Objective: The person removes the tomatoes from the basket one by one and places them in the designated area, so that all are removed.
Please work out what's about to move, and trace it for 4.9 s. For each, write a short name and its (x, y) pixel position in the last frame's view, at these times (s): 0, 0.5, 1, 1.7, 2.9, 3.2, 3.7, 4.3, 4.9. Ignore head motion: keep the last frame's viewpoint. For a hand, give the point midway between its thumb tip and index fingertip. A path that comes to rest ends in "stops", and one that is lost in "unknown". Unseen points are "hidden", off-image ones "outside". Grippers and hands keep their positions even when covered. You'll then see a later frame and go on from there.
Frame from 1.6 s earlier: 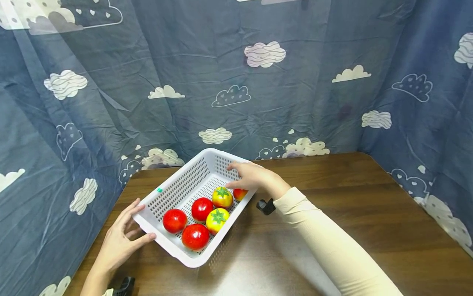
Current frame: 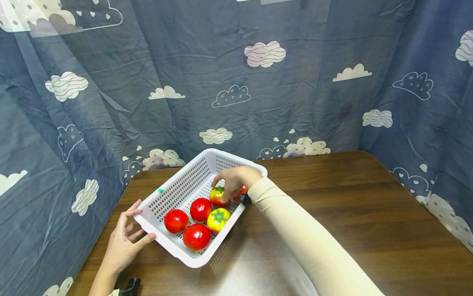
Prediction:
red and yellow tomato: (220, 197) (218, 195) (217, 196) (218, 196) (226, 189) (230, 185) (239, 177) (253, 170) (266, 165)
right hand: (225, 195) (223, 195) (221, 195) (222, 195) (231, 189) (234, 185) (244, 178) (257, 171) (270, 165)

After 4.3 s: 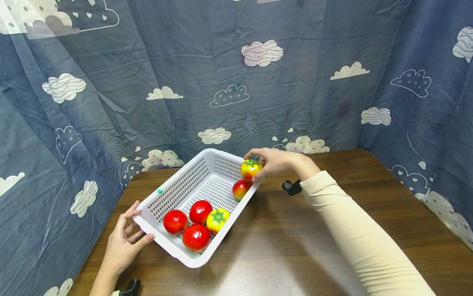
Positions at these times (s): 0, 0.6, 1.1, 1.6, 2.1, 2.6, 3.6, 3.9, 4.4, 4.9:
red and yellow tomato: (251, 169) (264, 164) (277, 165) (287, 172) (291, 177) stops
right hand: (256, 170) (269, 164) (281, 165) (290, 172) (294, 177) (295, 179) (296, 178) (297, 171) (282, 157) (257, 161)

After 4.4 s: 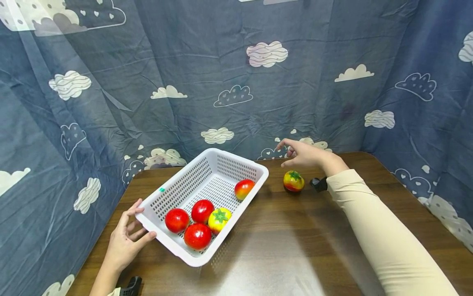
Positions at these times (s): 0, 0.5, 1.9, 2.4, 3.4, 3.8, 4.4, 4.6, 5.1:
red and yellow tomato: (245, 190) (245, 190) (242, 190) (238, 189) (235, 192) (234, 192) (232, 188) (232, 186) (233, 182)
right hand: (285, 158) (259, 161) (246, 185) (245, 187) (243, 192) (242, 191) (239, 186) (240, 184) (241, 180)

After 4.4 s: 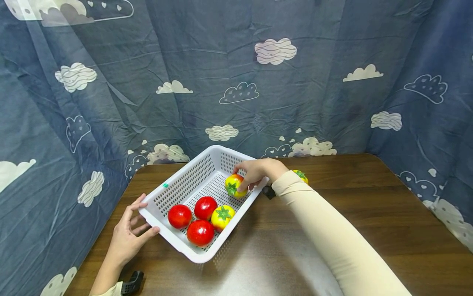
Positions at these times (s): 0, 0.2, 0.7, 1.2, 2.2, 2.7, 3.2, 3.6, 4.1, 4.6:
red and yellow tomato: (236, 186) (236, 184) (237, 180) (239, 176) (249, 168) (252, 166) (253, 165) (260, 162) (269, 159) (276, 159)
right hand: (243, 185) (244, 182) (245, 178) (246, 174) (257, 166) (260, 165) (262, 164) (269, 160) (278, 158) (283, 156)

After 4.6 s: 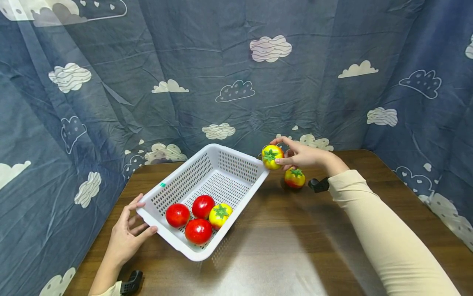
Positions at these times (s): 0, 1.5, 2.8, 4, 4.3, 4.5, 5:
red and yellow tomato: (273, 156) (316, 167) (318, 178) (314, 178) stops
right hand: (280, 154) (321, 162) (325, 173) (326, 172) (328, 170) (327, 165) (306, 156)

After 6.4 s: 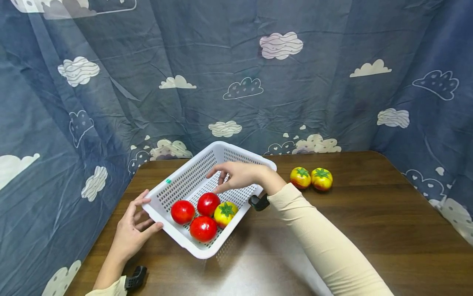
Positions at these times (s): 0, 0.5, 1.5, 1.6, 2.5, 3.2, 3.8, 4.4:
red and yellow tomato: (208, 205) (208, 205) (204, 197) (206, 198) (209, 199) (210, 193) (214, 191) (218, 190)
right hand: (218, 185) (210, 198) (210, 198) (212, 199) (217, 196) (218, 188) (221, 187) (228, 187)

